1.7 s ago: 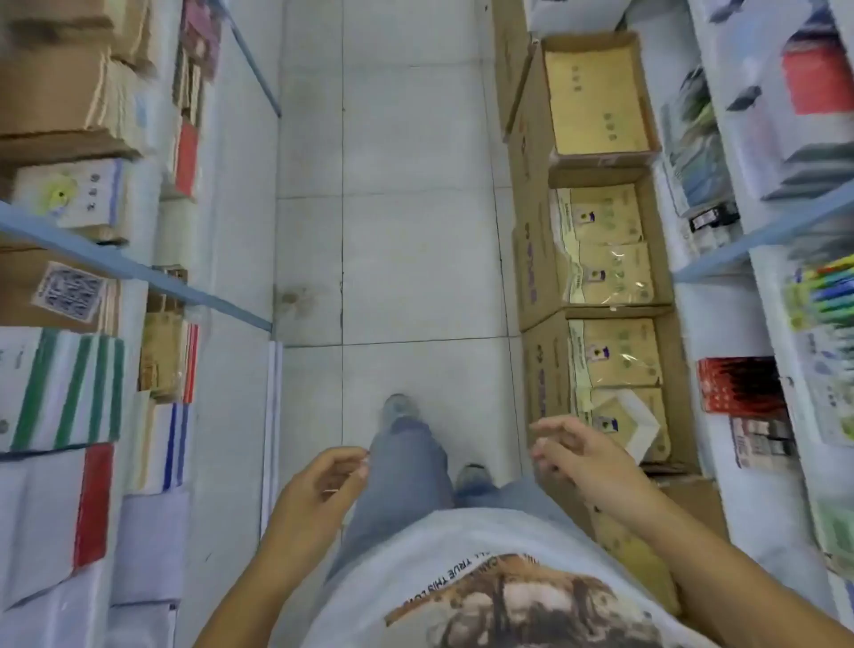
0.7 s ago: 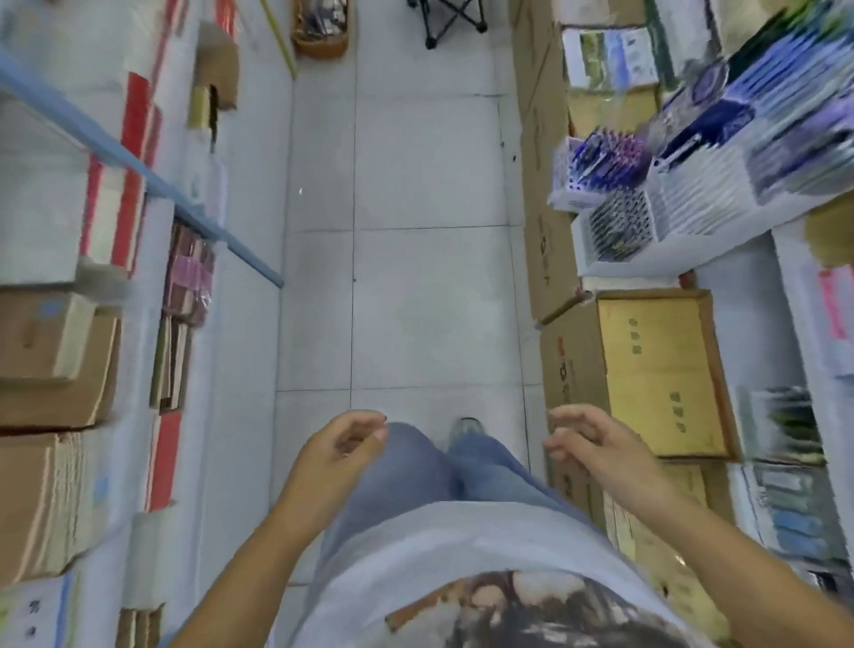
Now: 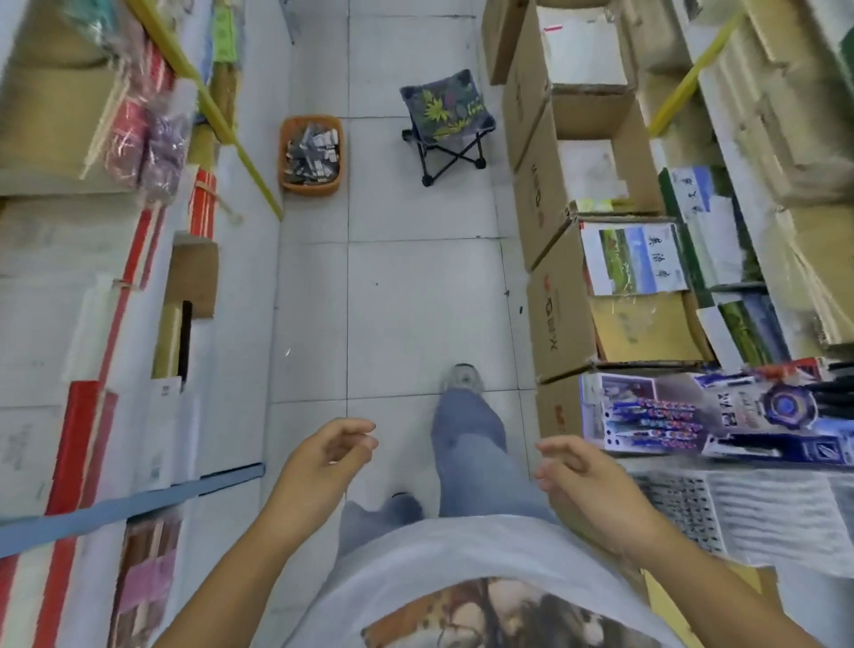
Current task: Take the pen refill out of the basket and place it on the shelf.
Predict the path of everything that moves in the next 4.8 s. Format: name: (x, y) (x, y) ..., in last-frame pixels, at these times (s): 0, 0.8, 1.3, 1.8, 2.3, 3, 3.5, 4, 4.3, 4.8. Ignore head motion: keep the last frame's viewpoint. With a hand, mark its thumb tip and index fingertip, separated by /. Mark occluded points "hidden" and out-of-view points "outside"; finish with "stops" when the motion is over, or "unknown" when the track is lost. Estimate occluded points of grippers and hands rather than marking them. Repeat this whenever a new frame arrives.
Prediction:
bunch of pencil lead cases: hidden hidden hidden hidden hidden hidden (317, 170) (298, 152) (278, 94) (253, 49)
small bunch of pencil lead cases: hidden hidden hidden hidden hidden hidden (313, 137) (303, 115) (278, 70) (261, 26)
left hand: (367, 442)/(374, 429) (308, 91)/(311, 82) outside outside (291, 23)/(290, 31) (313, 163)/(300, 169) (320, 166)/(304, 170) (300, 150)/(296, 147) (275, 76)/(273, 93) (245, 27)/(238, 34)
right hand: (545, 467)/(533, 453) (435, 68)/(424, 61) outside outside outside (323, 140)/(318, 137) (318, 140)/(314, 138) (305, 118)/(298, 115) (281, 71)/(270, 70) (259, 19)/(260, 24)

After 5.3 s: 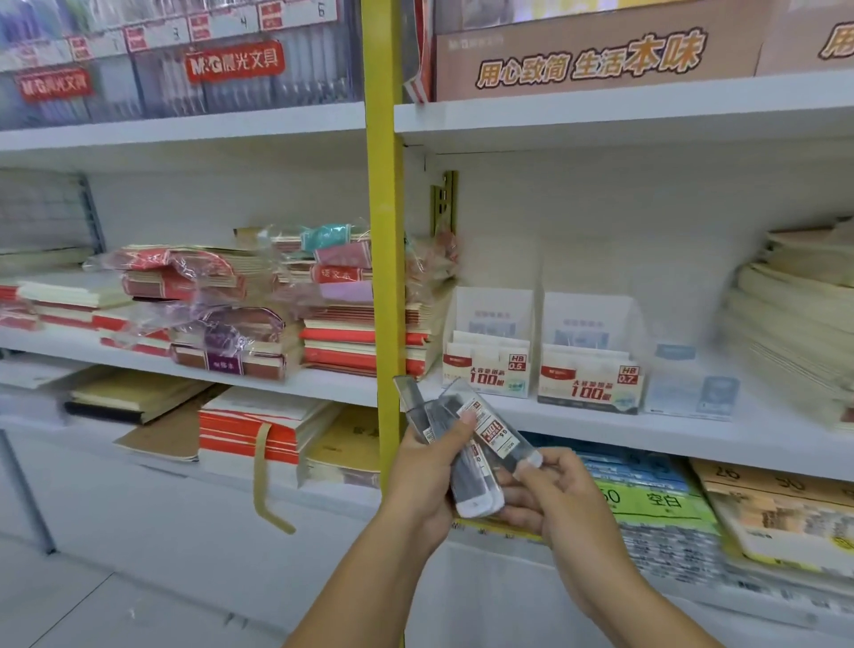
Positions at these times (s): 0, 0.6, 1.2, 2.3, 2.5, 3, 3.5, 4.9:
bunch of pencil lead cases: (451, 448) (442, 381) (439, 385) (402, 409) (406, 399) (411, 382) (420, 380) (394, 357)
pencil lead case: (494, 430) (479, 296) (465, 316) (465, 316) (465, 316) hidden hidden hidden
pencil lead case: hidden hidden hidden (473, 389) (480, 404) (470, 297) (468, 315) (462, 317)
left hand: (477, 416)/(471, 405) (463, 354)/(446, 343) (482, 370)/(464, 356) (440, 389)/(426, 377) (442, 378)/(429, 371) (438, 359)/(427, 349) (444, 357)/(450, 360) (440, 362)/(432, 355)
right hand: (518, 462)/(517, 463) (483, 268)/(481, 265) (465, 335)/(456, 327) (489, 398)/(482, 363) (472, 396)/(459, 360) (471, 289)/(473, 276) (471, 291)/(468, 287) (480, 380)/(469, 366)

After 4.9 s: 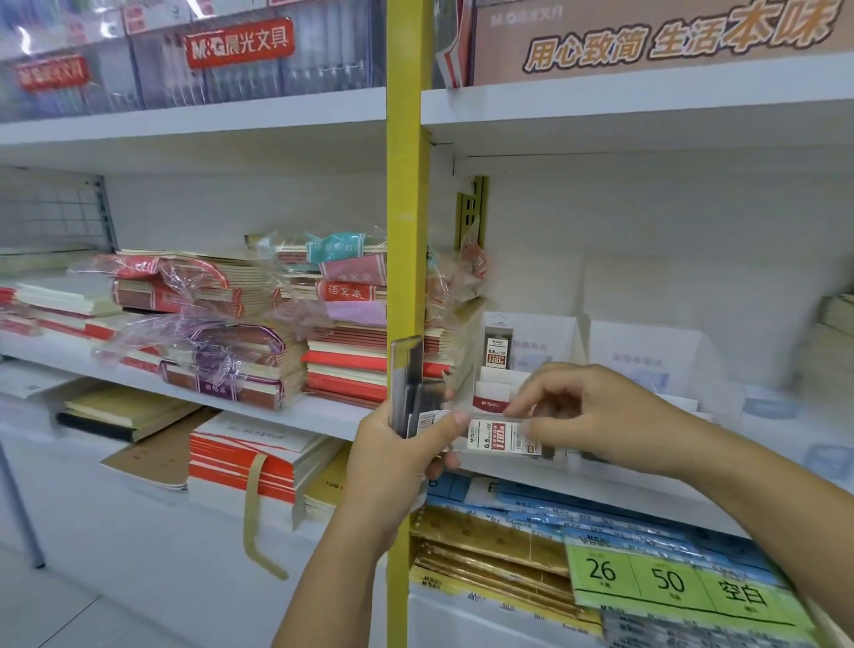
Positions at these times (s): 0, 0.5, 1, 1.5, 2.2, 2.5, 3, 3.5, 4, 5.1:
bunch of pencil lead cases: (408, 401) (427, 418) (427, 422) (441, 430) (436, 414) (440, 413) (436, 407) (454, 398) (416, 384) hidden
pencil lead case: (487, 436) (515, 304) (495, 345) stops
pencil lead case: hidden hidden (452, 433) (485, 416) (552, 307) (523, 331) (529, 330) (528, 349) (528, 349) hidden
pencil lead case: hidden hidden hidden hidden hidden (451, 424) (449, 420) (479, 412) (500, 407) (528, 349)
pencil lead case: hidden hidden hidden hidden hidden hidden hidden (449, 386) (416, 384) (458, 391)
left hand: (466, 412)/(455, 399) (458, 417)/(462, 401) (453, 409)/(460, 393) (485, 419)/(490, 402) (461, 405)/(476, 395) (453, 401)/(460, 382) (450, 397)/(456, 386) (483, 399)/(489, 388) (461, 408)/(461, 411) (457, 399)/(472, 404)
right hand: (516, 434)/(502, 416) (514, 302)/(519, 255) (498, 331)/(485, 313) (491, 384)/(486, 365) (545, 309)/(545, 237) (525, 315)/(516, 287) (531, 307)/(527, 287) (511, 332)/(488, 319) (531, 416)/(533, 399) (533, 319)/(529, 306)

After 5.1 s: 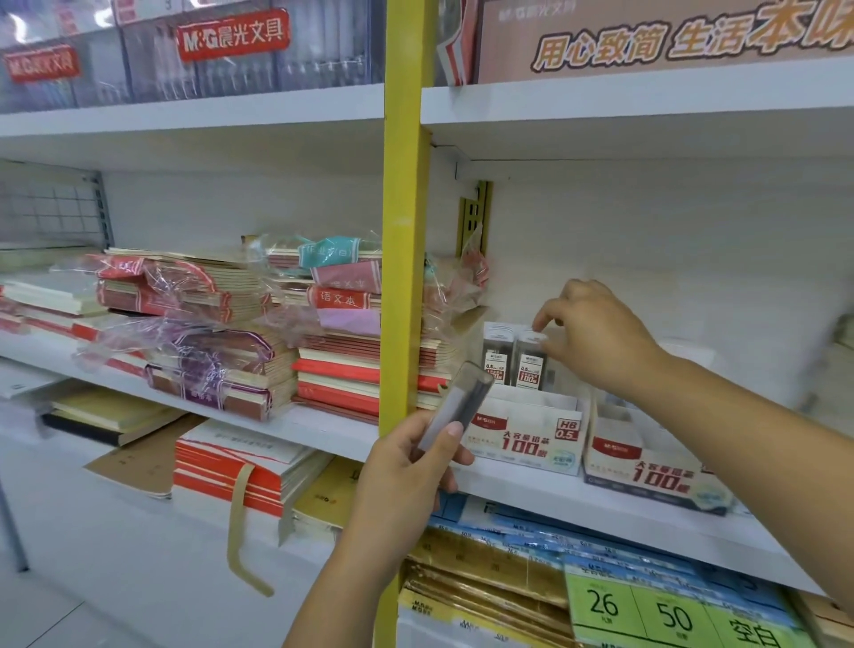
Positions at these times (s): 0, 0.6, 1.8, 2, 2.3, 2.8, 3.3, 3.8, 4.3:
pencil lead case: (454, 409) (494, 442) (528, 362) stops
left hand: (453, 418)/(468, 423) (462, 444)/(442, 407) (511, 451)/(498, 380) (500, 477)/(494, 422) outside outside outside outside outside
right hand: (535, 332)/(532, 318) (524, 441)/(507, 399) (536, 329)/(532, 311) (597, 349)/(576, 326) outside outside outside outside outside

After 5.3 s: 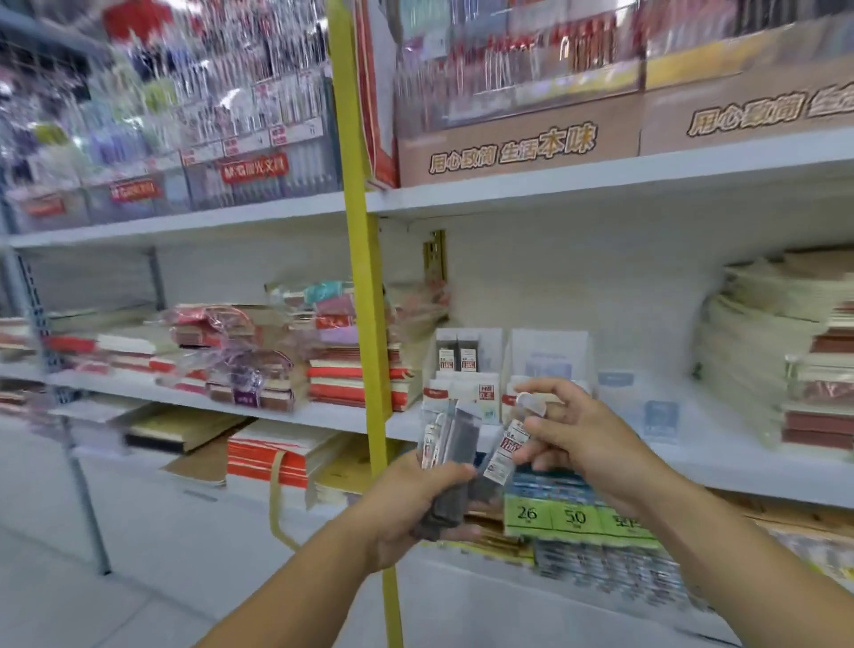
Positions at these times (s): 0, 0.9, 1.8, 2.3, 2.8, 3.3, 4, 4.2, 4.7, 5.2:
bunch of pencil lead cases: (446, 465) (402, 386) (398, 385) (405, 386) (417, 380) (413, 386) (412, 385) (416, 383) (437, 383) (444, 384)
pencil lead case: (507, 448) (467, 338) (462, 345) stops
pencil lead case: hidden hidden (407, 363) (437, 360) (471, 344) (454, 343) stops
pencil lead case: hidden hidden hidden hidden hidden (438, 378) (478, 330) (496, 312) (526, 357) (524, 342)
pencil lead case: hidden hidden hidden hidden hidden hidden (424, 390) (425, 384) (450, 392) (465, 391)
pencil lead case: hidden hidden hidden hidden hidden hidden (402, 378) (409, 378) (426, 378) (438, 377)
left hand: (477, 469)/(471, 450) (422, 396)/(428, 395) (424, 383)/(429, 379) (438, 395)/(428, 382) (432, 389)/(442, 388) (429, 382)/(443, 381) (429, 379)/(439, 378) (432, 391)/(436, 393) (452, 382)/(461, 375) (471, 384)/(478, 378)
right hand: (523, 419)/(513, 394) (461, 320)/(460, 315) (421, 350)/(417, 341) (460, 341)/(454, 325) (480, 329)/(482, 325) (439, 338)/(435, 327) (484, 309)/(477, 292) (499, 295)/(489, 281) (523, 341)/(517, 333) (466, 365)/(457, 349)

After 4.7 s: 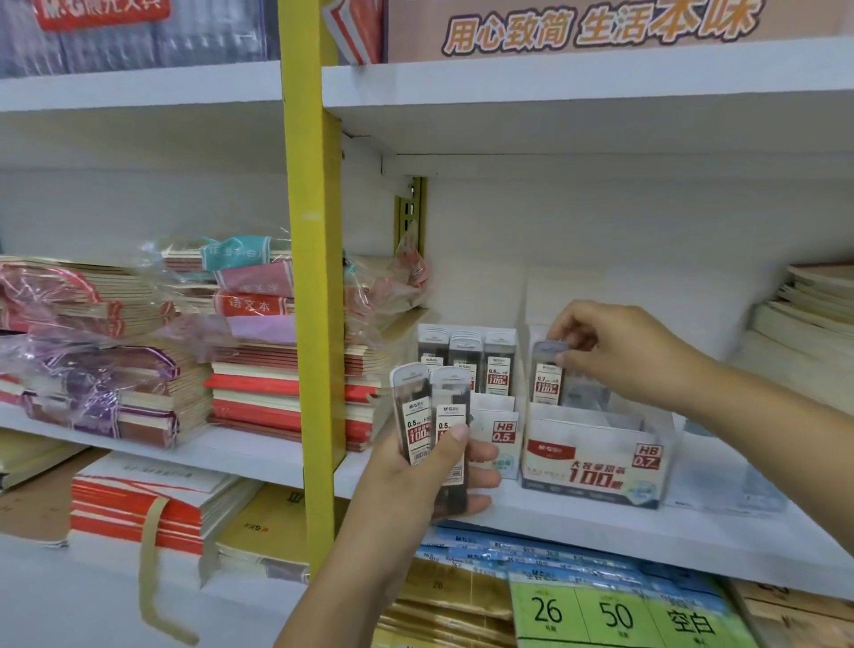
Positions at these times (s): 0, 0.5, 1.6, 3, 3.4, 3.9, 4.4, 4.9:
bunch of pencil lead cases: (432, 425) (452, 433) hidden hidden hidden hidden hidden hidden
pencil lead case: (547, 374) (542, 352) (542, 352) (542, 352) hidden hidden hidden hidden
pencil lead case: (451, 438) (485, 445) (495, 372) (495, 372) hidden hidden hidden hidden
pencil lead case: (414, 414) (441, 420) (419, 420) hidden hidden hidden hidden hidden
left hand: (461, 426)/(471, 410) (503, 438)/(512, 425) (424, 422)/(441, 419) outside outside outside outside outside
right hand: (551, 353)/(545, 341) (493, 401)/(478, 373) (470, 336)/(456, 331) (538, 584)/(518, 578) outside outside outside outside

